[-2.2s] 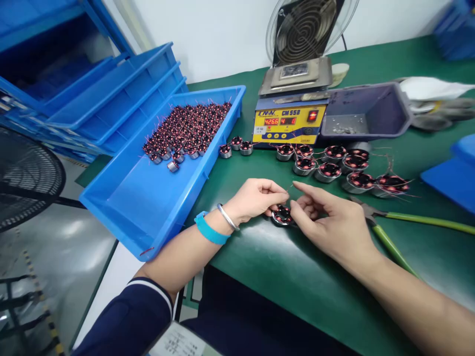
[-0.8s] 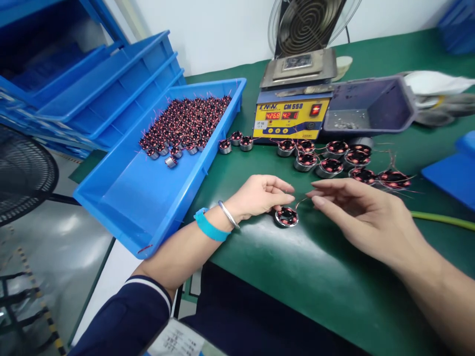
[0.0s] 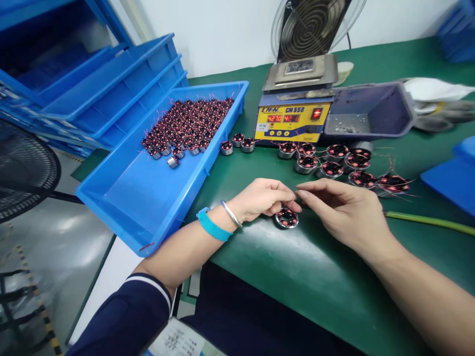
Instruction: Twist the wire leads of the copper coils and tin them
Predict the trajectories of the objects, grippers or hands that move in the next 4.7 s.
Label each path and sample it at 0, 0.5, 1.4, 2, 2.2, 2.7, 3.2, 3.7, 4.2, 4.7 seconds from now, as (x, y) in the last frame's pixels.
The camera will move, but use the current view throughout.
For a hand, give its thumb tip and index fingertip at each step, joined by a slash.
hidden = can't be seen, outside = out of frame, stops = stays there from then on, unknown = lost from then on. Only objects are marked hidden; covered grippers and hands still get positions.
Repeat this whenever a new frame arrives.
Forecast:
copper-wound stator coil: (286, 218) (284, 216) (284, 220) (282, 224) (281, 229) stops
left hand: (294, 194)/(291, 198) (296, 196)/(294, 198) (294, 202)/(294, 202) (294, 206)/(294, 207) (300, 213)/(295, 213) (296, 213)/(294, 212) stops
right hand: (296, 192)/(293, 191) (299, 194)/(298, 199) (307, 201)/(300, 200) (301, 206)/(295, 206) (297, 200)/(305, 224) (304, 210)/(295, 213) (301, 212)/(296, 214) (307, 213)/(297, 210) (301, 215)/(300, 212) (299, 217)/(299, 214)

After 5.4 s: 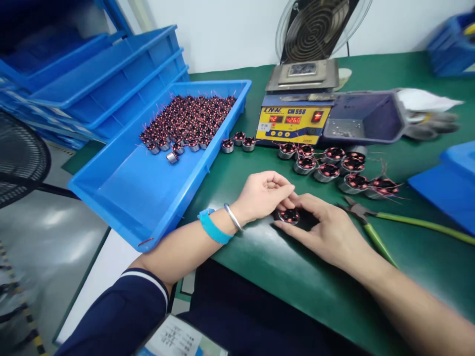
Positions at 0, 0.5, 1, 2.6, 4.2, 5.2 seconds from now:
copper-wound stator coil: (288, 215) (320, 195) outside outside hidden hidden
copper-wound stator coil: (227, 146) (227, 146) (227, 146) (227, 150) (288, 217) (284, 221)
left hand: (295, 182)/(288, 184) (279, 159)/(272, 169) (257, 167)/(245, 154) (253, 164)/(233, 144) (299, 235)/(284, 209) (293, 208)/(293, 200)
right hand: (276, 221)/(282, 212) (302, 205)/(306, 184) outside/(345, 28) outside/(373, 16) (327, 248)/(317, 237) (291, 205)/(296, 186)

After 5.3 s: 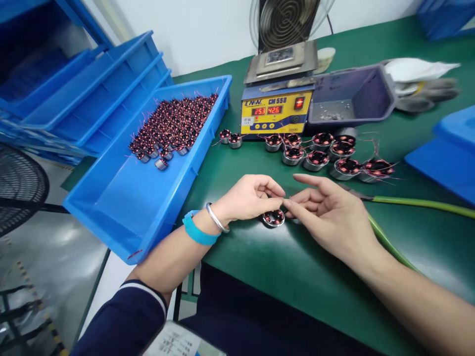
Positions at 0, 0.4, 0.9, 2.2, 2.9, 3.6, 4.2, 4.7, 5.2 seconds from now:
copper-wound stator coil: (273, 217) (275, 220) (274, 220) (280, 226) stops
left hand: (284, 204)/(282, 196) (291, 204)/(283, 202) (288, 204)/(282, 203) (288, 207)/(289, 199) (287, 201)/(283, 202) (289, 205)/(285, 206) (301, 205)/(289, 207) (307, 201)/(288, 205) (307, 205)/(288, 205)
right hand: (280, 198)/(288, 177) (292, 201)/(283, 186) (292, 202)/(282, 186) (292, 199)/(287, 195) (288, 198)/(285, 200) (299, 196)/(290, 190) (299, 203)/(292, 208) stops

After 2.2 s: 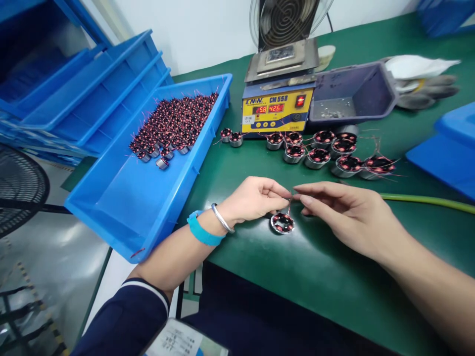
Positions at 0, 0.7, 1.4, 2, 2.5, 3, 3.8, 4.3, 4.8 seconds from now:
left hand: (290, 205)/(291, 196) (289, 199)/(286, 200) (291, 202)/(288, 203) (303, 202)/(292, 204) (310, 198)/(291, 202) (310, 202)/(290, 203) (297, 209)/(291, 210) (294, 214)/(291, 215) (292, 215)/(290, 215)
right hand: (294, 196)/(289, 193) (290, 195)/(287, 197) (301, 193)/(292, 187) (302, 201)/(294, 206) (307, 201)/(293, 203) (304, 203)/(294, 205) (305, 211)/(299, 209) (295, 212)/(296, 220) (301, 209)/(299, 221)

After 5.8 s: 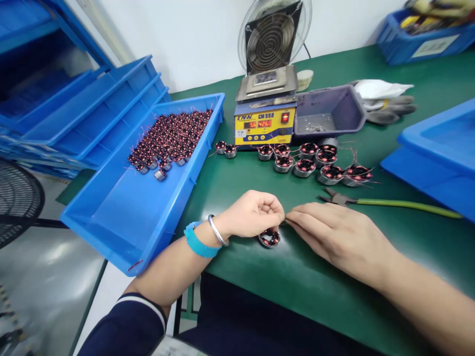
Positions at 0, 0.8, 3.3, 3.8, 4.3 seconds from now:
copper-wound stator coil: (269, 236) (277, 224) hidden hidden (282, 41)
left hand: (282, 220)/(281, 221) (244, 159)/(240, 169) (249, 176)/(240, 157) (248, 175)/(240, 158) (245, 171)/(241, 161)
right hand: (295, 221)/(287, 224) (270, 225)/(274, 218) unknown

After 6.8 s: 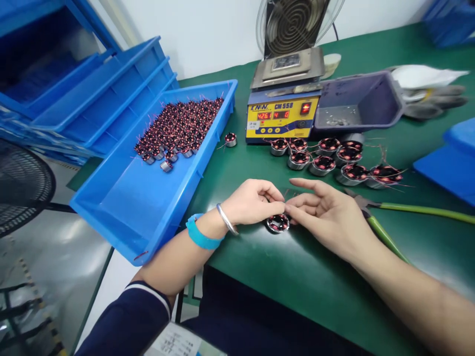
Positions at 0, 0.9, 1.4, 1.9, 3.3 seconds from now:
copper-wound stator coil: (278, 222) (280, 227) (281, 227) (281, 227) (286, 233)
left hand: (284, 207)/(281, 202) (290, 210)/(286, 205) (296, 212)/(290, 205) (303, 216)/(286, 205) (304, 212)/(295, 213)
right hand: (278, 205)/(286, 182) (292, 207)/(284, 196) (292, 199)/(291, 194) (299, 204)/(295, 200) (300, 202)/(295, 206)

